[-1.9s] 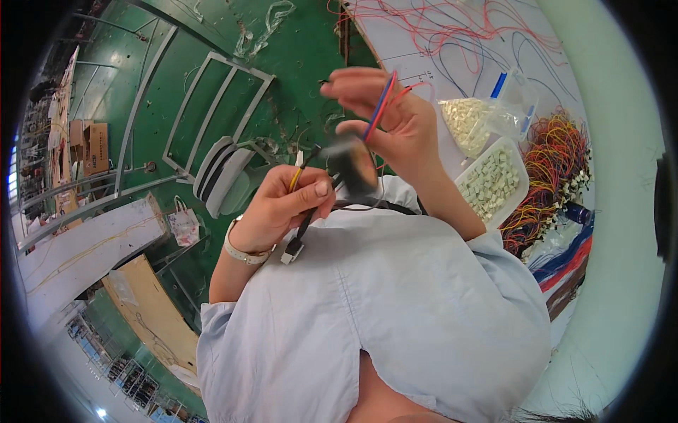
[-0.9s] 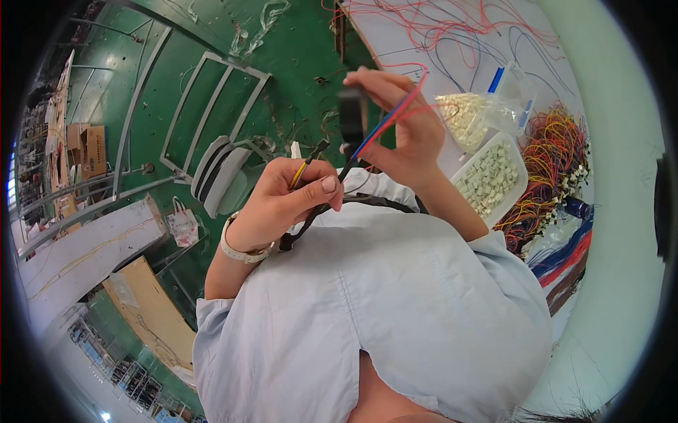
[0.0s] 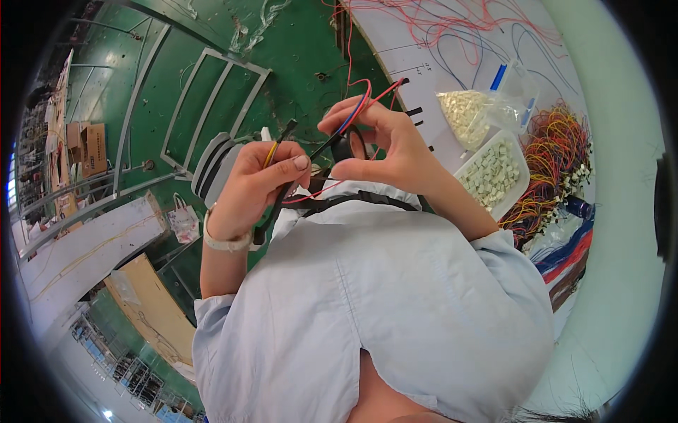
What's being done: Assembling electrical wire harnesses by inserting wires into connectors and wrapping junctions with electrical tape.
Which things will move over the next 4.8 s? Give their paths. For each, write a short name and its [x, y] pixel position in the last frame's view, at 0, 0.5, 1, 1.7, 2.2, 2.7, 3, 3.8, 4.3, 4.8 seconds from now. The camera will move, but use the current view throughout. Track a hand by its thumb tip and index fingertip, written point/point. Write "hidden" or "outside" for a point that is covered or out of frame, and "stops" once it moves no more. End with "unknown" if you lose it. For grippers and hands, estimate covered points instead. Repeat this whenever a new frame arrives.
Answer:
black electrical tape roll: [349, 146] [347, 118] [359, 147] [369, 130] [430, 105] [466, 92] [480, 88] stops
multicolored wire harness: [319, 151] [333, 149] [326, 140] [314, 133] [349, 199] [293, 185] [261, 179] [245, 143] [233, 236] [275, 158]
left hand: [303, 157]/[304, 177] [325, 146]/[322, 169] [314, 133]/[312, 160] [300, 131]/[299, 157] [340, 203]/[328, 220] [288, 168]/[286, 194] [212, 158]/[239, 172] [245, 129]/[264, 122] [183, 220]/[191, 231] [236, 131]/[245, 119]
right hand: [345, 168]/[326, 122] [345, 139]/[329, 97] [363, 133]/[338, 125] [378, 124]/[349, 116] [365, 204]/[370, 200] [411, 56]/[423, 46] [296, 158]/[309, 157] [258, 160]/[259, 165] outside/[346, 3] [259, 92]/[255, 96]

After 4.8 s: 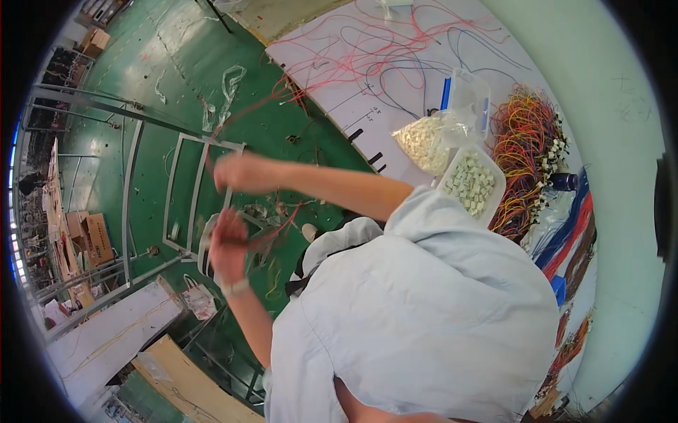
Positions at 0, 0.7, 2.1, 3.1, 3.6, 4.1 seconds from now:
multicolored wire harness: [257, 239] [164, 242] [141, 254] [126, 213] [146, 229] [203, 190]
left hand: [220, 222]/[225, 208] [119, 238]/[124, 243] [95, 262]/[96, 251] unknown
right hand: [228, 186]/[226, 189] [459, 162]/[464, 157] [339, 191]/[349, 194] [197, 241]/[170, 204] [277, 94]/[280, 111] [226, 186]/[225, 152]

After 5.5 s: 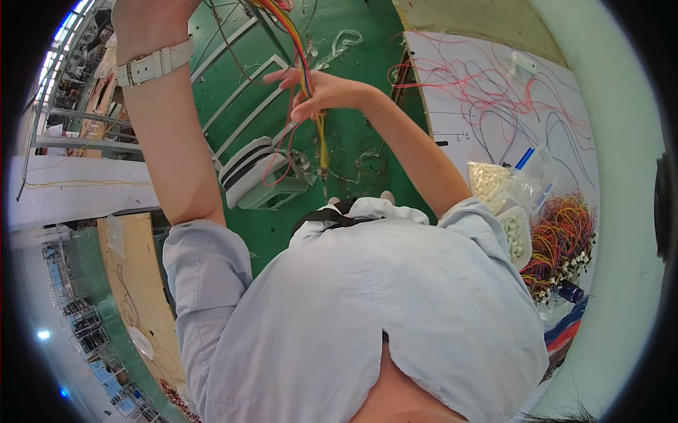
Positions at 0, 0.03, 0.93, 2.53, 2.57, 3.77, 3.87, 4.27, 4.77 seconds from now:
multicolored wire harness: [299, 51] [298, 50] [299, 103] [252, 84] [249, 87] [305, 119] [304, 123] [341, 134] [347, 148]
left hand: outside outside [233, 73]/[238, 78] [208, 56]/[208, 65] [208, 57]/[209, 66] [293, 85]/[300, 93] [301, 85]/[305, 93] [340, 102]/[343, 110] [343, 108]/[344, 114]
right hand: [293, 117]/[281, 76] [292, 119]/[286, 87] [389, 75]/[379, 86] [374, 113]/[380, 127] [392, 106]/[396, 121] [389, 206]/[389, 198] [402, 177]/[400, 180] [372, 113]/[357, 114] [388, 114]/[379, 107]

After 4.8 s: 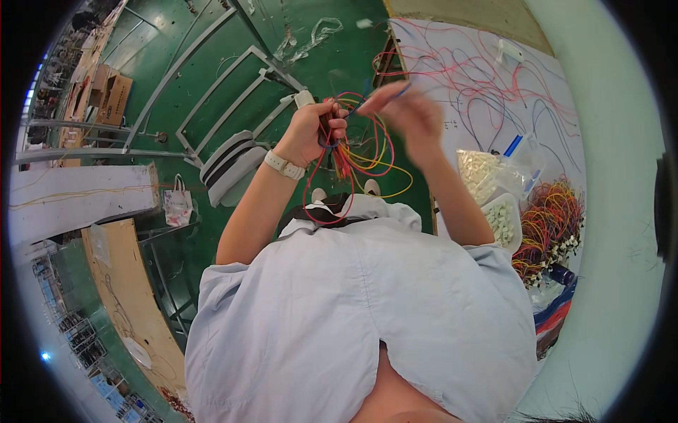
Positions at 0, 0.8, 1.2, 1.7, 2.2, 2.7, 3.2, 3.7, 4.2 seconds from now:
multicolored wire harness: [341, 143] [340, 141] [341, 147] [339, 161] [334, 181] [326, 169] [445, 231] [481, 379] hidden
left hand: [334, 100]/[335, 106] [336, 104]/[340, 110] [334, 106]/[342, 112] [327, 125]/[334, 127] [320, 156]/[329, 153] [329, 148]/[333, 147] [477, 184]/[473, 194] [437, 272]/[431, 271] [192, 125]/[192, 130]
right hand: [387, 107]/[377, 100] [386, 94]/[364, 102] [344, 143]/[338, 129] [343, 131]/[344, 129] [324, 155]/[323, 155] [313, 196]/[316, 196] [431, 242]/[445, 228] [486, 360]/[482, 362] [517, 264]/[528, 262]

